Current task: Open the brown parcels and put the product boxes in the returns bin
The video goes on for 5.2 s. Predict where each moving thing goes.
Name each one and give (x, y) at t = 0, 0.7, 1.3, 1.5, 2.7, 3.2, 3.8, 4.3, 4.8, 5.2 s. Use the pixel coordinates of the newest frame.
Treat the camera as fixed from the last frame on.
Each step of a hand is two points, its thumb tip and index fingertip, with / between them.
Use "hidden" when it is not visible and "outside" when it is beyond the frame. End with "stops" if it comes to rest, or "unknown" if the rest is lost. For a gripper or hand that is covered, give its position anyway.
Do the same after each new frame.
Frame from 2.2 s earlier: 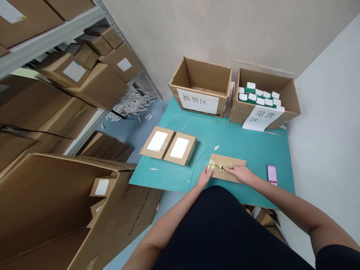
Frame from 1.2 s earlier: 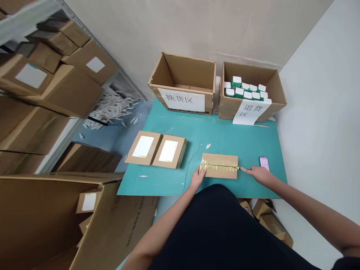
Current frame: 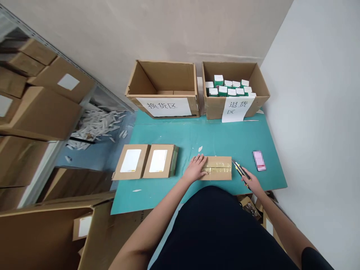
yellow and black utility knife: (241, 171) (241, 171) (241, 171) (240, 172) (240, 173) (240, 175) (241, 177) (240, 178) (240, 186) (240, 177)
left hand: (207, 172)/(207, 158) (209, 168)/(212, 157) stops
right hand: (242, 175)/(242, 167) (242, 176)/(241, 168) (241, 174)/(241, 166) (241, 176)/(240, 168) (241, 177)/(240, 168) (241, 180)/(240, 171) (242, 182)/(240, 172) (240, 183)/(239, 174) (239, 189)/(237, 180) (241, 178)/(240, 175)

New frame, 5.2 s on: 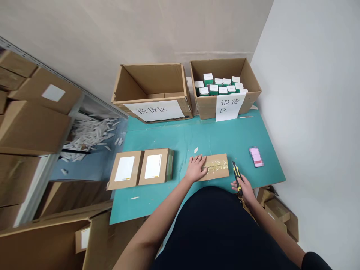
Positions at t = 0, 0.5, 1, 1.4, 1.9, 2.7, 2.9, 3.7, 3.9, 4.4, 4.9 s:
yellow and black utility knife: (237, 175) (221, 149) (238, 165) (230, 157) (231, 156) (235, 167) (235, 168) (234, 168) (234, 168) (235, 172) (234, 168)
left hand: (206, 167)/(207, 157) (205, 170)/(203, 163) (201, 153)/(199, 145) (197, 168)/(191, 157) (204, 170)/(204, 156) (206, 167)/(206, 159) stops
right hand: (238, 177)/(237, 173) (220, 150)/(220, 148) (235, 166)/(236, 165) (228, 158)/(229, 156) (230, 158)/(231, 155) (235, 171)/(234, 165) (235, 171)/(234, 163) (235, 171)/(233, 163) (235, 172)/(233, 163) (236, 176)/(235, 167) (236, 171)/(235, 163)

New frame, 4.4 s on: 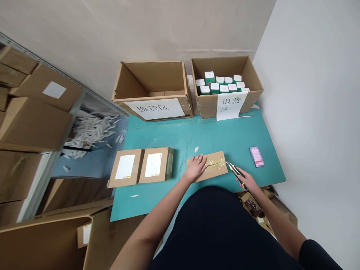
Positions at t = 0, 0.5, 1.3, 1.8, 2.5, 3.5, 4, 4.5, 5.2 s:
yellow and black utility knife: (235, 172) (234, 168) (234, 170) (235, 172) (235, 176) (236, 171) (235, 175) (236, 179) (237, 170)
right hand: (237, 176)/(235, 167) (236, 171)/(235, 163) (233, 173)/(233, 165) (236, 175)/(235, 166) (235, 180)/(234, 171) (238, 175)/(237, 167) (236, 179)/(235, 170) (238, 183)/(236, 175) (236, 176)/(237, 167)

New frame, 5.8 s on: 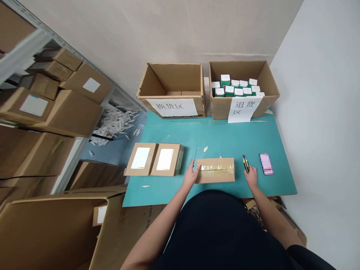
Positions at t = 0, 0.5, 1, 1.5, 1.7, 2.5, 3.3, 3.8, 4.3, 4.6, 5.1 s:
taped brown cardboard parcel: (215, 170) (215, 171) (217, 159) (216, 156) (216, 156) (215, 171) stops
yellow and black utility knife: (246, 165) (244, 161) (244, 159) (244, 159) (244, 160) (245, 165) (237, 161) (213, 169) stops
left hand: (199, 165)/(195, 158) (195, 160)/(197, 165) (197, 152)/(203, 156) (203, 152)/(200, 149) (204, 153)/(201, 146) (202, 174)/(199, 168) (203, 176)/(201, 171) stops
right hand: (245, 170)/(247, 165) (239, 163)/(239, 162) (235, 151)/(230, 152) (228, 151)/(229, 146) (228, 151)/(230, 144) (241, 167)/(243, 164) (236, 169)/(236, 159) (218, 174)/(209, 170) (218, 173)/(209, 170) (219, 173)/(209, 171) (221, 172)/(210, 171)

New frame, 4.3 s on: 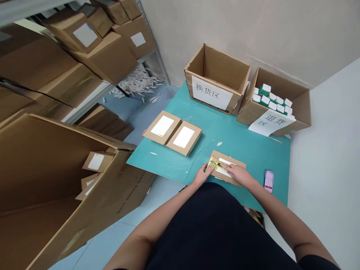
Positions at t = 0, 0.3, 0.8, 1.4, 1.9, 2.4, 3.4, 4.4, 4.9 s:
yellow and black utility knife: (222, 165) (222, 166) (222, 166) (227, 167) (243, 176) (250, 181) (248, 182) (250, 179) (250, 185)
left hand: (213, 168)/(211, 162) (213, 168)/(210, 162) (213, 167)/(210, 162) (213, 168)/(211, 162) (213, 168)/(210, 163) (212, 168)/(211, 164) (219, 178)/(224, 164) (222, 175)/(227, 165) (222, 176)/(227, 165)
right hand: (228, 171)/(220, 165) (230, 171)/(220, 165) (231, 171)/(221, 166) (235, 172)/(224, 167) (253, 180)/(240, 174) (266, 187)/(249, 180) (249, 187)/(251, 179) (251, 184)/(251, 175) (251, 191)/(251, 180)

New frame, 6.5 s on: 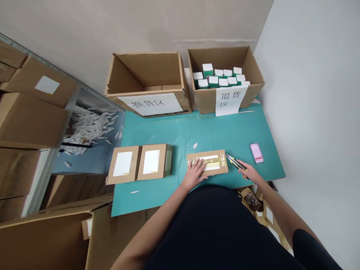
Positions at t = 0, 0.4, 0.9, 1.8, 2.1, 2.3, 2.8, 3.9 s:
yellow and black utility knife: (236, 164) (236, 166) (238, 172) (239, 167) (237, 167) (238, 168) (238, 173) (226, 146)
left hand: (207, 177)/(207, 164) (207, 177)/(207, 165) (207, 176)/(207, 164) (207, 177)/(207, 165) (207, 177)/(208, 164) (208, 177)/(208, 164) (208, 177)/(208, 164) (194, 168)/(191, 163)
right hand: (238, 170)/(236, 160) (239, 173)/(236, 163) (241, 178)/(238, 168) (242, 174)/(240, 164) (239, 174)/(237, 163) (240, 176)/(237, 165) (240, 179)/(237, 169) (226, 150)/(225, 147)

